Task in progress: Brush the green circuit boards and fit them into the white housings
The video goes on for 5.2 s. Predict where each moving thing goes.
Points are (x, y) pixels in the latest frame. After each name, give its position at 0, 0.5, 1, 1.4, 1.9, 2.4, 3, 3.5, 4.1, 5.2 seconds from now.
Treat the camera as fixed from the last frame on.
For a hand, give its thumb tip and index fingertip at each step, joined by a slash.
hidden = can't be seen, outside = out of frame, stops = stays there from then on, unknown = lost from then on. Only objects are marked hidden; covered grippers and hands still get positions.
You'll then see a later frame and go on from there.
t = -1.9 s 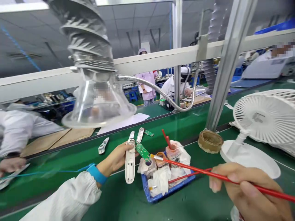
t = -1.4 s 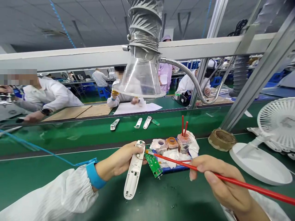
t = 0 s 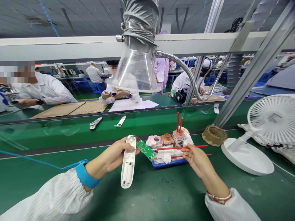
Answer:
red-handled brush: (181, 147) (173, 148) (180, 147) (188, 146) stops
white plastic housing: (129, 162) (128, 158) (142, 160) (153, 163) (154, 140) (152, 146) (147, 168) (148, 167) (151, 163) (158, 168)
green circuit board: (146, 150) (144, 146) (158, 154) (170, 158) (166, 156) (165, 153) (165, 152) (165, 152) (161, 152) (158, 157)
left hand: (137, 148)/(136, 141) (137, 145)/(133, 133) (151, 147)/(143, 128) (158, 149)/(155, 132) (154, 146)/(162, 139) (156, 153)/(160, 143) (156, 155)/(160, 142) (153, 149)/(158, 142) (153, 151)/(161, 148) (156, 156)/(164, 152)
right hand: (185, 143)/(187, 146) (182, 144)/(177, 148) unknown

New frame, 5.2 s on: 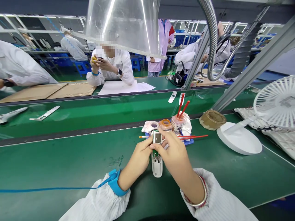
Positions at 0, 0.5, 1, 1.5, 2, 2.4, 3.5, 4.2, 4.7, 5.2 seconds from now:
white plastic housing: (157, 157) (154, 156) (152, 152) (153, 153) (155, 156) (154, 154) (149, 159) (149, 161) (145, 161) (152, 163)
left hand: (155, 145)/(163, 140) (154, 143)/(162, 144) (149, 145)/(160, 140) (151, 142)/(155, 132) (156, 142)/(155, 132) (156, 142)/(154, 131) (149, 141)/(155, 132) (152, 144)/(155, 137) (149, 143)/(155, 146) (149, 149)/(156, 142)
right hand: (154, 143)/(157, 130) (155, 150)/(157, 135) (154, 154)/(154, 139) (155, 150)/(155, 136) (154, 150)/(158, 134) (155, 150)/(155, 135) (154, 142)/(152, 136) stops

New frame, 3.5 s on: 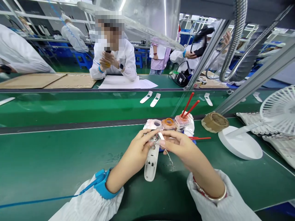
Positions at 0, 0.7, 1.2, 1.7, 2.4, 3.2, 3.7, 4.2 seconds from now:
green circuit board: (165, 149) (166, 146) (162, 142) (163, 147) (161, 147) (158, 149) (156, 152) (154, 150)
left hand: (153, 140)/(160, 131) (156, 143)/(159, 136) (153, 141)/(159, 145) (153, 148)/(161, 141) (154, 144)/(163, 146) (151, 145)/(156, 129) (157, 144)/(156, 129) (155, 143)/(156, 130)
right hand: (160, 141)/(156, 135) (160, 140)/(157, 134) (158, 141)/(156, 133) (158, 141)/(157, 134) (156, 141)/(158, 134) (160, 150)/(156, 134) stops

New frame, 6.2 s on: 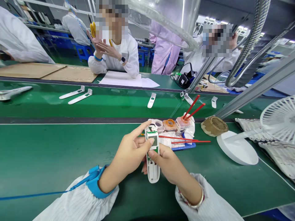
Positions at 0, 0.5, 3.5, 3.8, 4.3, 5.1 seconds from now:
red-handled brush: (171, 138) (171, 138) (184, 155) (200, 163) (283, 179) (271, 181)
white plastic housing: (188, 98) (188, 98) (151, 89) (147, 108) (157, 162) hidden
green circuit board: hidden hidden (180, 84) (186, 95) (197, 157) (189, 168)
left hand: (154, 139)/(150, 120) (153, 143)/(146, 120) (141, 95)/(139, 91) (135, 105)/(133, 98) (148, 133)/(146, 122) (149, 141)/(148, 132)
right hand: (147, 150)/(144, 153) (144, 154)/(141, 152) (180, 148)/(176, 155) (194, 156)/(186, 161) (253, 160)/(235, 162) (233, 160)/(223, 173)

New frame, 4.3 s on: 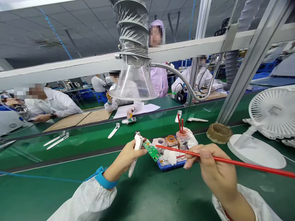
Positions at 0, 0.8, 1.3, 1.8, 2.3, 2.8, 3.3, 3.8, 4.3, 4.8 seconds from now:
red-handled brush: (221, 160) (213, 163) (209, 171) (202, 176) (209, 166) (219, 148) (219, 146) (219, 144) (181, 134) (176, 147)
white plastic housing: (135, 155) (133, 159) (130, 160) (130, 159) (125, 149) (155, 114) (180, 109) stops
green circuit board: (152, 151) (151, 157) (149, 157) (148, 161) (141, 148) (160, 111) (181, 109) stops
white plastic housing: (198, 120) (198, 120) (198, 120) (198, 120) (198, 120) (198, 120) (198, 120) (154, 118) (129, 132) (114, 153)
green circuit board: (191, 116) (191, 116) (191, 116) (191, 116) (191, 116) (191, 116) (191, 116) (163, 114) (141, 124) (130, 145)
left hand: (147, 149)/(147, 141) (148, 155)/(148, 148) (147, 155)/(146, 149) (146, 157)/(147, 151) (141, 147)/(141, 140) (154, 112)/(155, 113) (162, 122)/(162, 125) (148, 123)/(148, 123) (128, 140)/(127, 135) (124, 155)/(124, 150)
right hand: (201, 151)/(192, 156) (191, 154)/(186, 164) (196, 164)/(190, 167) (187, 171)/(180, 171) (195, 161)/(189, 162) (220, 149)/(212, 152) unknown

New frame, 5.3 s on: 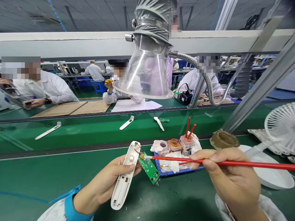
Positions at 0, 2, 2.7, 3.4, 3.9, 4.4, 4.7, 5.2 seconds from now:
red-handled brush: (217, 162) hidden (184, 158) (197, 159) stops
white plastic housing: (159, 123) (138, 126) (123, 146) (149, 165) stops
green circuit board: (165, 120) (146, 120) (136, 136) (169, 159) (166, 152) (162, 147) (162, 149) (161, 152)
white plastic housing: (126, 175) (166, 122) (166, 122) (166, 122) hidden hidden hidden hidden
green circuit board: (149, 168) (173, 122) (173, 122) (173, 122) hidden hidden hidden hidden
left hand: (138, 165)/(140, 159) (142, 118)/(139, 117) (125, 142)/(124, 135) (153, 154)/(156, 143) (151, 149)/(159, 147) (151, 149)/(158, 149) (151, 149)/(159, 146) (152, 151)/(159, 145)

